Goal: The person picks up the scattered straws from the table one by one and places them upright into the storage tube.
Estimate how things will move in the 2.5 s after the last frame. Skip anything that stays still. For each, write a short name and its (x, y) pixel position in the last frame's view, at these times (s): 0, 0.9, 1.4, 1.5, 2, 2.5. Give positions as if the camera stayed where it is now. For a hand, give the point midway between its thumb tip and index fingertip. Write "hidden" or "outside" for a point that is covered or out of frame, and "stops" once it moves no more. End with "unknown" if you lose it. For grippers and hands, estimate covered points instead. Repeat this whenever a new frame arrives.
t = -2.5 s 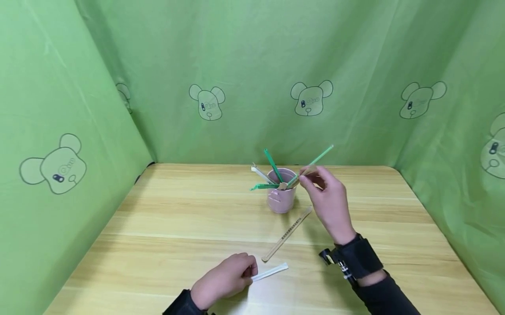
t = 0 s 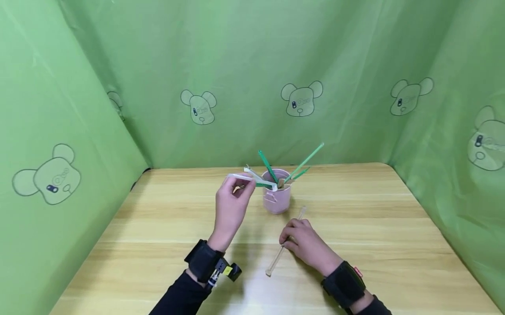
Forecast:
brown paper-wrapped straw: (286, 242) (289, 244) (297, 223) (302, 215) (327, 165) (306, 169)
left hand: (256, 180) (264, 194) (245, 210) (241, 215) (238, 234) (238, 237)
right hand: (285, 243) (284, 243) (293, 219) (300, 209) (327, 166) (307, 172)

